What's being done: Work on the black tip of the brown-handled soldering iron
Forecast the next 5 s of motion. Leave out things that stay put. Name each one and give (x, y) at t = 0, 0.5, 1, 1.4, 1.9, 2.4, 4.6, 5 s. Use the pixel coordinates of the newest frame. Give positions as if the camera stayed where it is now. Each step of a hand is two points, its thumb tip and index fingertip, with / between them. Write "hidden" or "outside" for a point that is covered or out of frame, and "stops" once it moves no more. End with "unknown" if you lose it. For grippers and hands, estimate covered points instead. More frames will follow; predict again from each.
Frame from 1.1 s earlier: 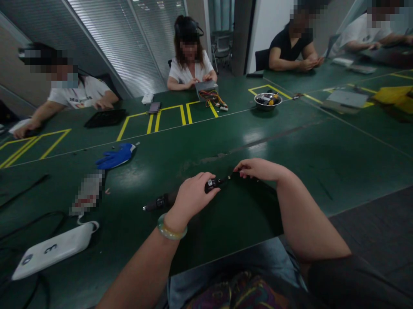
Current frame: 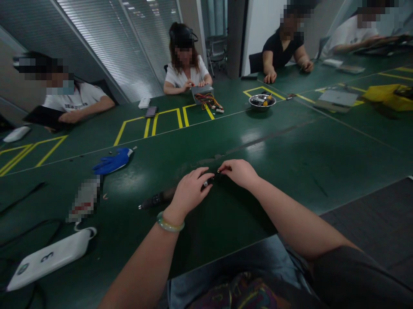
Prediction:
left hand: (209, 185)/(214, 175) (211, 181)/(216, 172) (211, 183)/(215, 175) (211, 183)/(215, 176) (211, 183)/(215, 176) (212, 183)/(217, 174) (215, 195)/(223, 194) (218, 195)/(226, 194)

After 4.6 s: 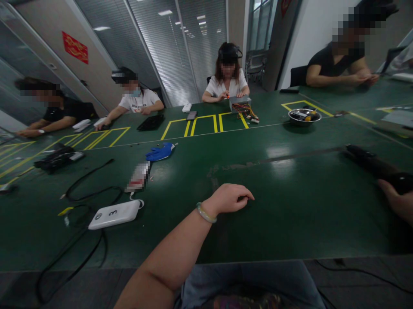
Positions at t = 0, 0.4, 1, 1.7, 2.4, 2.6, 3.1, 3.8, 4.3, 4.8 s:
brown and black corded soldering iron: hidden hidden (240, 163) (223, 173) (205, 182) stops
left hand: (247, 199)/(255, 200) (251, 200)/(258, 201) (250, 193)/(256, 190) (235, 178)/(232, 167) unknown

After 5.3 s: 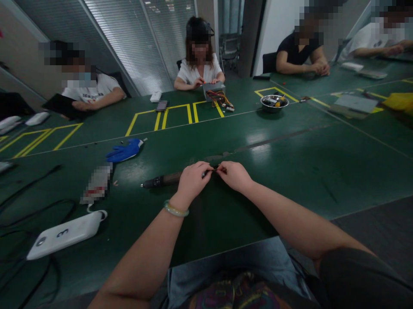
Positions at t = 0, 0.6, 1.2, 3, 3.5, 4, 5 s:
left hand: (211, 173)/(213, 170) (210, 172)/(213, 170) (210, 172)/(213, 170) (215, 184)/(223, 184) (215, 183)/(222, 182) (216, 180)/(223, 178) (214, 176)/(216, 165)

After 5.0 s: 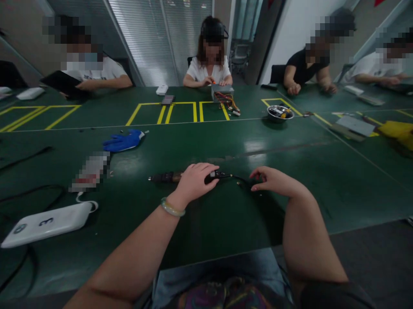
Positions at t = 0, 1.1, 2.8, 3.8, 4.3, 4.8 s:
left hand: (217, 179)/(220, 168) (223, 186)/(225, 180) (224, 188)/(224, 182) (225, 197)/(228, 196) stops
right hand: (251, 188)/(250, 177) (240, 171)/(238, 169) (228, 183)/(225, 181) unknown

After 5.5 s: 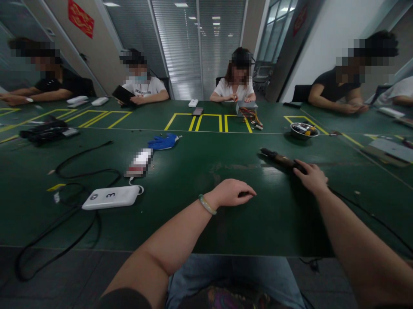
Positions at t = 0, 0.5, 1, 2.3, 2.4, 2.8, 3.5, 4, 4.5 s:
brown and black corded soldering iron: (285, 161) (225, 173) (224, 174) (225, 183) (225, 184) (231, 183) (230, 183) (228, 182) (225, 181)
left hand: (252, 198)/(257, 195) (241, 177)/(240, 164) (238, 178)/(240, 166) (252, 194)/(258, 183) (254, 194)/(260, 182) (260, 189)/(262, 182) (259, 190)/(263, 184) (259, 189)/(264, 183) (264, 199)/(272, 201)
right hand: (294, 168)/(297, 161) (245, 179)/(241, 164) (273, 194)/(273, 188) (276, 198)/(273, 195) (274, 195)/(271, 193) (270, 183)/(268, 183) (268, 188)/(265, 186) (265, 185)/(262, 180) (262, 182)/(263, 179)

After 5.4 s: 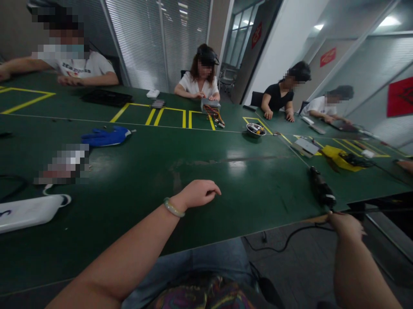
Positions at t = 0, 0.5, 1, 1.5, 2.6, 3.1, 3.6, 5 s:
brown and black corded soldering iron: (279, 183) (322, 185) (282, 171) (242, 156) (193, 152) (188, 163) (185, 168) (184, 169)
left hand: (215, 194)/(221, 195) (214, 193)/(221, 195) (215, 193)/(221, 194) (216, 191)/(223, 193) (199, 167)/(202, 157) (203, 169)/(202, 162) (203, 179)/(198, 167) (206, 172)/(207, 163)

